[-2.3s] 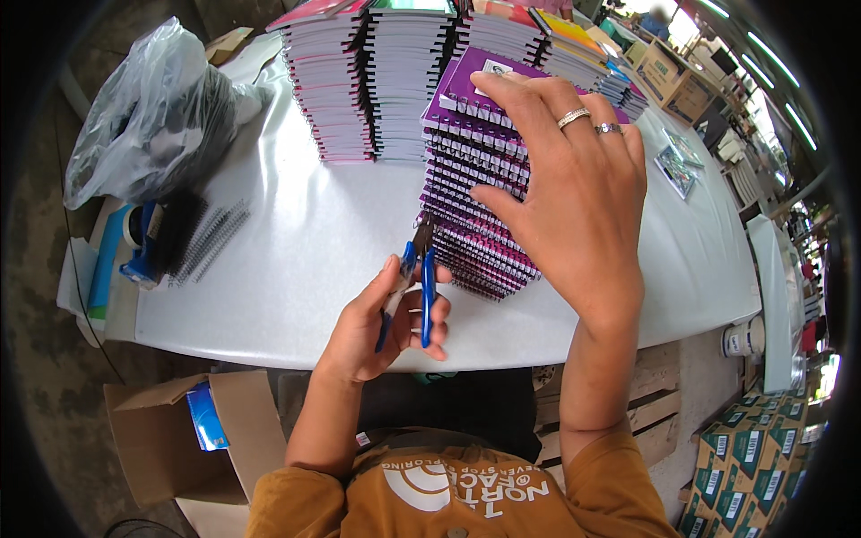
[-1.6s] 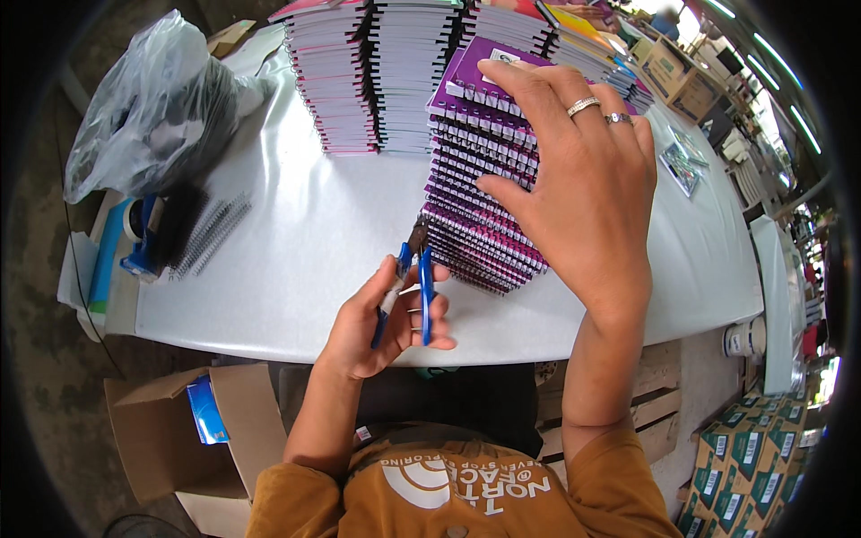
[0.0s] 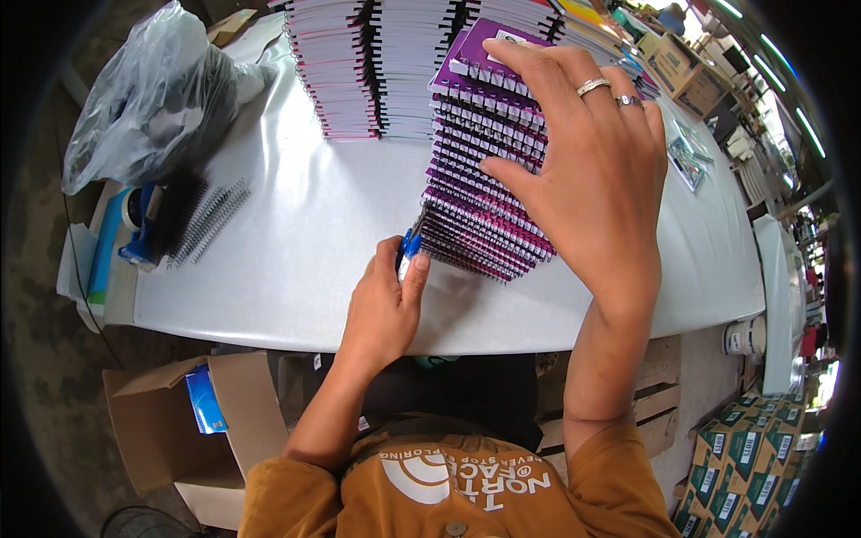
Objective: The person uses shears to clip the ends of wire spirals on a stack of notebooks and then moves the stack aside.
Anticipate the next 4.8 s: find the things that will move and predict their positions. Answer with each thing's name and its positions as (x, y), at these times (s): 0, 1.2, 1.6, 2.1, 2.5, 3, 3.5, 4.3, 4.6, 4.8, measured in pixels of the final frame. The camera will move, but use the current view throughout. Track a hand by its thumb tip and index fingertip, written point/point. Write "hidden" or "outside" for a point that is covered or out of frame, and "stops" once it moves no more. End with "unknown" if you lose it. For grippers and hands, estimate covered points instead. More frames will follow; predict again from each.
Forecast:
blue-handled wire shears: (409, 252) (413, 273) (409, 277) (407, 279) (410, 284) (410, 286) (412, 287) (399, 290) (405, 286) (409, 298)
left hand: (418, 254)/(407, 252) (386, 254)/(442, 269) (385, 253)/(439, 271) (389, 259)/(436, 273) (397, 266)/(432, 279) (395, 264)/(432, 279) (391, 267)/(436, 279) (386, 265)/(428, 286) (404, 271)/(411, 292) (389, 269)/(436, 290)
right hand: (511, 156)/(497, 50) (516, 153)/(501, 50) (528, 135)/(507, 50) (517, 147)/(496, 50) (511, 147)/(500, 47) (512, 146)/(507, 51) (514, 145)/(516, 56) stops

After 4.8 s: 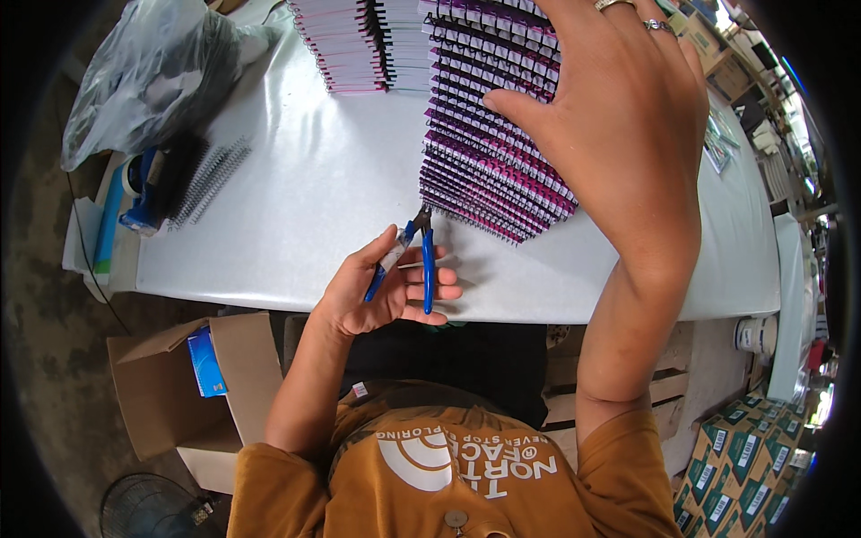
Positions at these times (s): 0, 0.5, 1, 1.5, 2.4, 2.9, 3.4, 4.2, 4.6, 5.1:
blue-handled wire shears: (412, 256) (399, 246) (413, 248) (402, 247) (310, 197) stops
stack of purple spiral notebooks: (492, 116) (488, 115) (481, 119) (479, 117) (492, 106) (469, 96) (599, 115) (622, 118) (617, 118) (626, 121)
left hand: (391, 224)/(443, 250) (383, 220)/(429, 245) (413, 230)/(414, 259) (391, 220)/(431, 247) (389, 219)/(367, 186) (429, 156)/(445, 137) (533, 135)/(556, 137) (543, 102)/(578, 111) (546, 123)/(567, 121) (556, 102)/(577, 102)
right hand: (527, 75)/outside (531, 73)/outside (534, 73)/outside (533, 67)/outside (634, 70)/(596, 61) (518, 136)/(488, 135) (628, 175)/(598, 157) (652, 177)/(626, 152) (643, 171)/(631, 153) (666, 173)/(637, 150)

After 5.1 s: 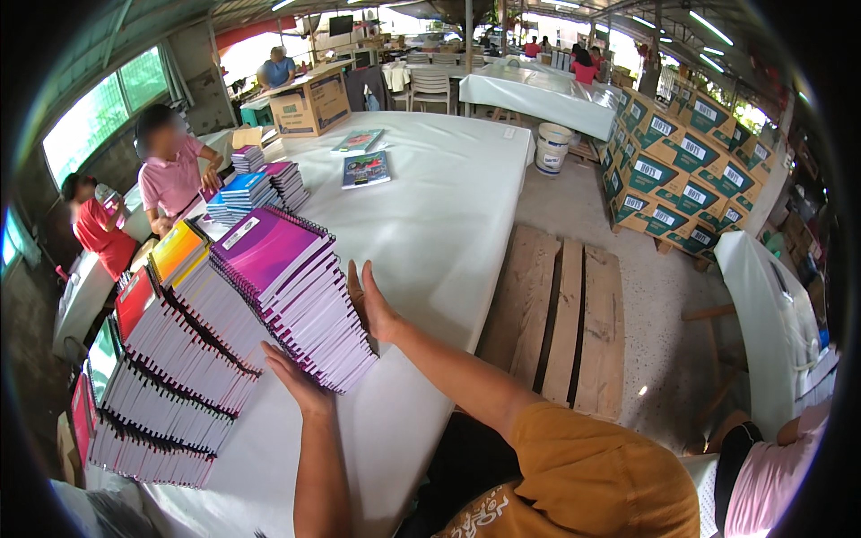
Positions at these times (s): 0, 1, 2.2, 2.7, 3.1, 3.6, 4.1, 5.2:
stack of purple spiral notebooks: (299, 299) (298, 302) (298, 302) (308, 297) (303, 262) (276, 245) (268, 246) (245, 250)
left hand: (265, 358)/(273, 328) (215, 350)/(203, 311) (353, 408)/(305, 364) (363, 384)/(308, 361) (345, 348)/(299, 332) (329, 349)/(309, 336) (340, 349)/(329, 336) (341, 350)/(332, 339)
right hand: (355, 271)/(333, 280) (388, 188)/(337, 178) outside (378, 372)/(379, 310) (352, 340)/(347, 300) (322, 319)/(316, 290) (310, 320)/(301, 300) (267, 164)/(230, 181)

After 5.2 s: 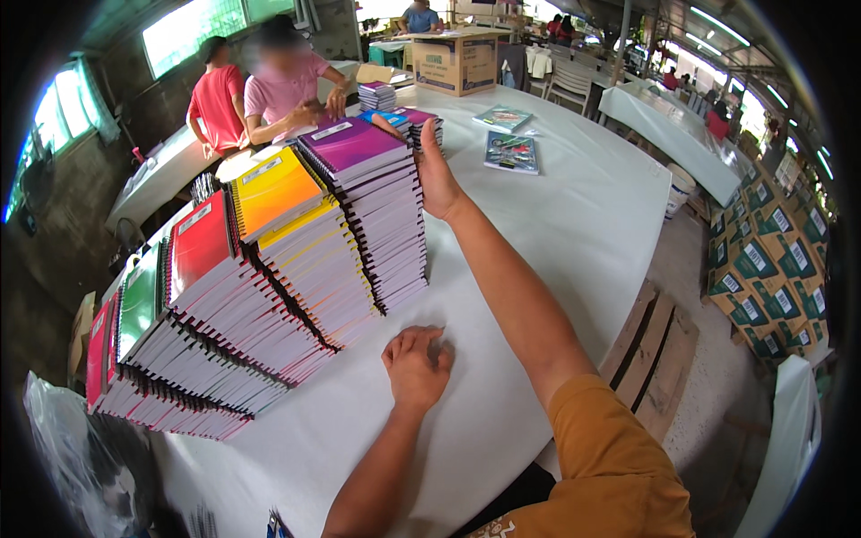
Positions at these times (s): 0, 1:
stack of purple spiral notebooks: (379, 208) (403, 293)
left hand: (444, 351)/(438, 335) (447, 515)/(439, 477)
right hand: (439, 113)/(377, 116) outside

